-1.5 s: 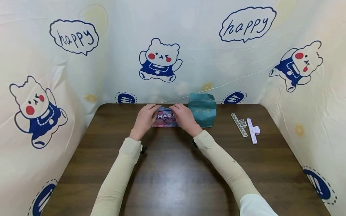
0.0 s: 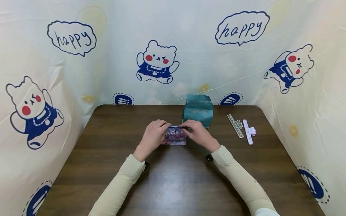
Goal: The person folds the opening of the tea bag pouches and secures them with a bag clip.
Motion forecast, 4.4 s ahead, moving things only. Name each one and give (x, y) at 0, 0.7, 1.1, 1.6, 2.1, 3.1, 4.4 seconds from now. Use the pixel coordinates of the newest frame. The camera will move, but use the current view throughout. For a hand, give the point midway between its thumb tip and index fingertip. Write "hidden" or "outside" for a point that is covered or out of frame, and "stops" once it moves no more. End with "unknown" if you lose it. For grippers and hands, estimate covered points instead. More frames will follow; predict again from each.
left hand: (164, 128) (173, 128) (173, 128) (174, 130) (174, 130) (166, 129) (163, 130)
right hand: (175, 129) (176, 129) (177, 129) (178, 129) (177, 130) (179, 130) (176, 136)

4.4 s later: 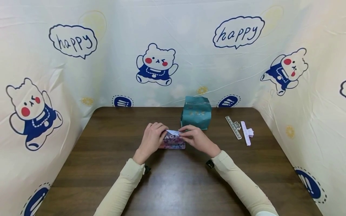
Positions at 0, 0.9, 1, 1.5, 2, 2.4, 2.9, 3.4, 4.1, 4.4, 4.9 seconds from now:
right hand: (175, 137) (172, 134) (172, 134) (172, 135) (170, 134) (167, 132) (167, 132) stops

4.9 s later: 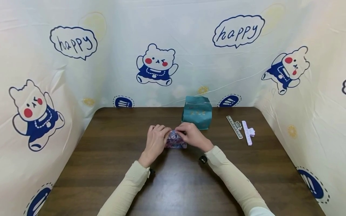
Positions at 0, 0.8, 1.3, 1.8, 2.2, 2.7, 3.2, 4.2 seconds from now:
right hand: (170, 133) (171, 134) (172, 134) (175, 134) (177, 135) (179, 136) (176, 135) (172, 134)

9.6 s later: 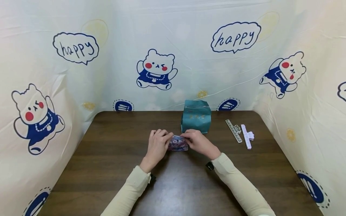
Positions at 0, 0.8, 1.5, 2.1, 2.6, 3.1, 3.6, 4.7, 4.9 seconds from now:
lilac plastic bag clip: (247, 136) (247, 136) (247, 136) (247, 136) (247, 136) (247, 136) (247, 136) (251, 133) (251, 129)
right hand: (176, 139) (178, 139) (178, 139) (177, 139) (192, 137) (221, 131) (243, 133) (251, 130) (250, 127)

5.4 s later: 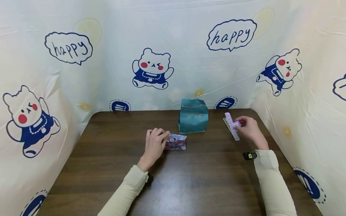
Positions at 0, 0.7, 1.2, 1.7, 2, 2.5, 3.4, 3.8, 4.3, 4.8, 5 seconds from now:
lilac plastic bag clip: (232, 125) (204, 134) (193, 135) (189, 136) (188, 135) (188, 133) (188, 135) (187, 136) (184, 135) stops
right hand: (231, 125) (200, 130) (191, 133) (186, 135) (185, 134) (186, 133) (186, 134) (185, 135) (182, 136) stops

